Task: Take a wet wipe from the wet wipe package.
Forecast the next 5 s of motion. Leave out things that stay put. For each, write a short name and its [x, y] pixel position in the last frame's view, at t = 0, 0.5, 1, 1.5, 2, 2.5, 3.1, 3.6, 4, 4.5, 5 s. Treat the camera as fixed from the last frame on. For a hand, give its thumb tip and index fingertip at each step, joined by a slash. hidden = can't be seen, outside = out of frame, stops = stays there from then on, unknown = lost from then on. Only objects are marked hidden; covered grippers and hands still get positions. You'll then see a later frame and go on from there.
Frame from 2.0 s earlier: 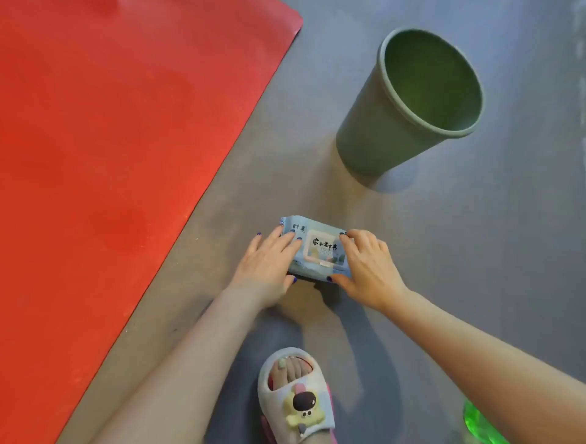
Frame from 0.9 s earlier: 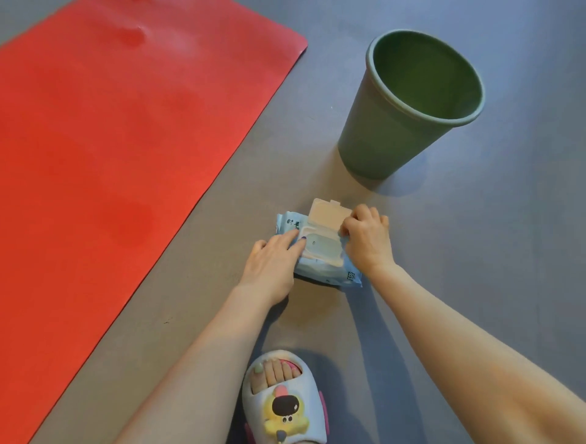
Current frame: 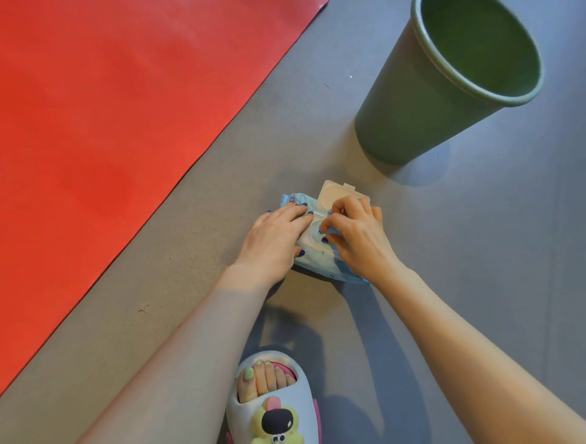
blue wet wipe package: [321, 238] [323, 239] [322, 240] [323, 240] [322, 239] [322, 239] [324, 240] [321, 239] [327, 239] [346, 242] [329, 240]
white wet wipe: hidden hidden hidden hidden hidden hidden hidden hidden [350, 230] [357, 224] [317, 215]
left hand: [302, 242]/[313, 202] [300, 242]/[312, 202] [298, 243]/[311, 203] [297, 241]/[310, 203] [300, 246]/[311, 208] [298, 245]/[312, 209] [296, 248]/[312, 209] [286, 256]/[314, 216] [286, 252]/[315, 215] [341, 239]/[346, 180] [298, 209]/[316, 207]
right hand: [326, 239]/[327, 230] [328, 234]/[325, 227] [324, 230]/[318, 226] [365, 257]/[356, 255] [359, 245]/[357, 255] [334, 241]/[334, 237] [335, 228]/[342, 226] [338, 227]/[339, 237] [374, 214]/[375, 223] [384, 201]/[386, 206] [344, 232]/[362, 167]

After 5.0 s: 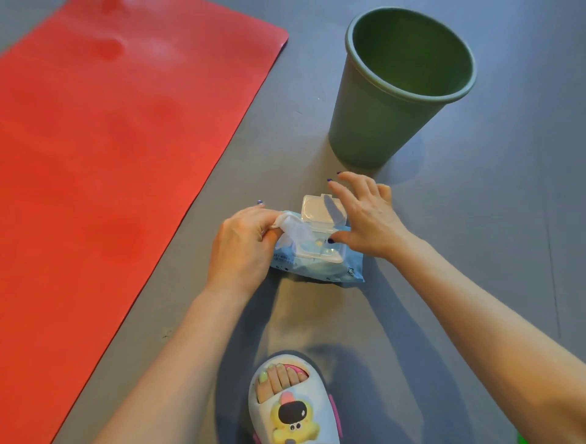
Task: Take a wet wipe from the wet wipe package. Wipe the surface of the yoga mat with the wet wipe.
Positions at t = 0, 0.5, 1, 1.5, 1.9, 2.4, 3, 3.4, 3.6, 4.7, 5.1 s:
blue wet wipe package: [317, 248] [309, 248] [360, 380] hidden hidden hidden hidden hidden hidden hidden hidden
white wet wipe: [293, 229] [276, 247] outside hidden hidden hidden hidden hidden hidden hidden outside
left hand: [275, 227]/[291, 222] [262, 244]/[275, 246] outside unknown
right hand: [328, 238]/[331, 180] [328, 259]/[328, 215] [154, 277]/[156, 193] unknown

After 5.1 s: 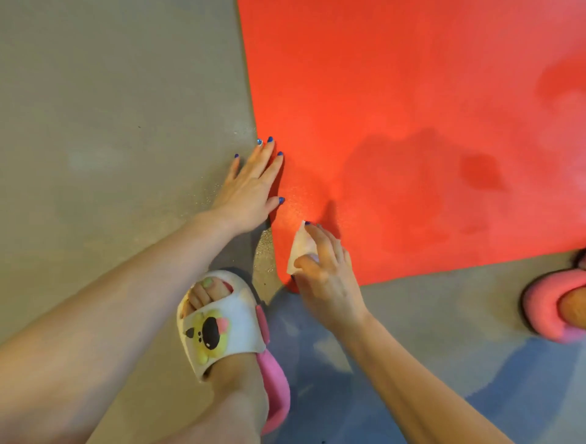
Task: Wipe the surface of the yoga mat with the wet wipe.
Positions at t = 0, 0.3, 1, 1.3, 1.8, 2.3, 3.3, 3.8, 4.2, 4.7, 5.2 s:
white wet wipe: [303, 249] [304, 253] [292, 250] [285, 246] [278, 273] [293, 252] [350, 217] [343, 231] [286, 194] [297, 200] [315, 179]
left hand: [280, 196]/[277, 150] [279, 197]/[274, 157] [275, 193]/[272, 157] [275, 193]/[272, 157] [274, 193]/[272, 158] [272, 194]/[271, 158] [247, 188]/[253, 155] [250, 145]/[252, 110] [266, 115]/[264, 82] stops
right hand: [306, 274]/[304, 272] [313, 263]/[307, 247] [299, 260]/[290, 255] [285, 254]/[283, 249] [279, 275]/[275, 273] [294, 254]/[291, 255] [359, 229]/[350, 207] [346, 234]/[343, 233] [285, 203]/[281, 195] [301, 203]/[296, 199] [318, 179]/[317, 178]

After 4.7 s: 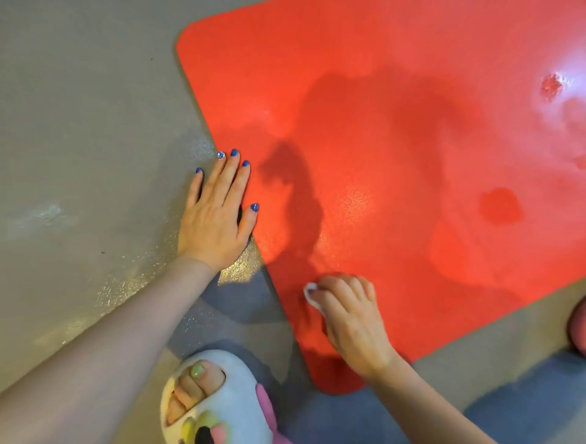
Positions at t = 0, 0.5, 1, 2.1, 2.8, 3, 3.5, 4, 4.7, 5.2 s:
white wet wipe: [313, 294] [327, 265] [356, 255] [294, 172] [310, 140] [311, 143] [314, 143] [250, 152] [240, 155] [226, 123]
left hand: [250, 201]/[241, 162] [247, 202]/[237, 161] [248, 202]/[238, 162] [230, 175]/[220, 140] [226, 176]/[212, 142] [227, 175]/[212, 142] [230, 176]/[213, 141] [225, 175]/[208, 141] stops
right hand: [318, 297]/[312, 293] [332, 264]/[329, 263] [357, 253]/[355, 249] [297, 179]/[287, 180] [319, 150]/[305, 145] [313, 153]/[304, 141] [321, 151]/[317, 144] [269, 151]/[257, 156] [257, 152]/[243, 158] [242, 118]/[232, 129]

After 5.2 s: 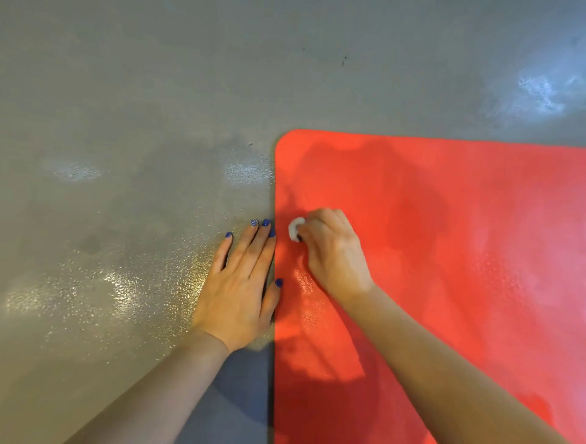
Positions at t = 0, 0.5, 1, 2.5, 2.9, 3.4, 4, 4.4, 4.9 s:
white wet wipe: [297, 229] [332, 265] [336, 130] [348, 173] [355, 247] [372, 251] [398, 184] [444, 137] [452, 161]
left hand: [275, 278]/[268, 236] [282, 255]/[271, 214] [280, 253]/[269, 215] [281, 255]/[275, 215] [296, 259]/[289, 220] [297, 259]/[289, 220] [327, 259]/[319, 217] stops
right hand: [313, 229]/[301, 238] [345, 265]/[338, 269] [351, 144]/[335, 138] [357, 181]/[346, 182] [372, 253]/[358, 256] [391, 251]/[376, 257] [411, 199]/[398, 192] [455, 151]/[444, 145] [463, 178]/[448, 170]

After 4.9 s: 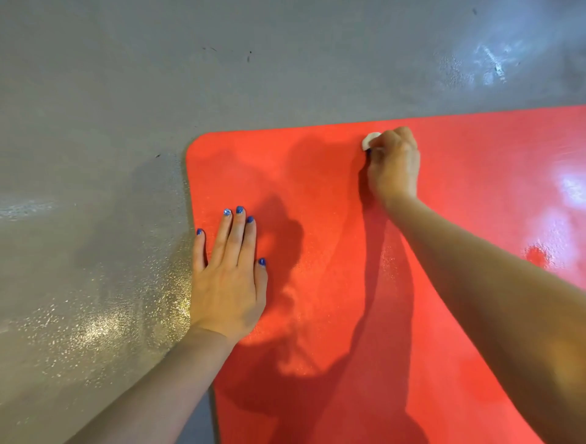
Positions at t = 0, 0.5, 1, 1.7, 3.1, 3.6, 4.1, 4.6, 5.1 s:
white wet wipe: [371, 141] [342, 175] [375, 189] [326, 228] [433, 267] [429, 295] [429, 296] [404, 303] [419, 330]
left hand: [257, 258]/[245, 218] [256, 257]/[244, 218] [257, 256]/[245, 217] [284, 299]/[270, 257] [284, 298]/[270, 256] [286, 297]/[272, 256] [300, 296]/[274, 253] [314, 397]/[293, 353] [312, 398]/[294, 356]
right hand: [383, 156]/[370, 151] [357, 192]/[342, 187] [391, 203]/[376, 197] [338, 240]/[327, 241] [448, 285]/[436, 280] [442, 308]/[430, 305] [442, 304]/[426, 304] [416, 317]/[403, 311] [433, 350]/[420, 348]

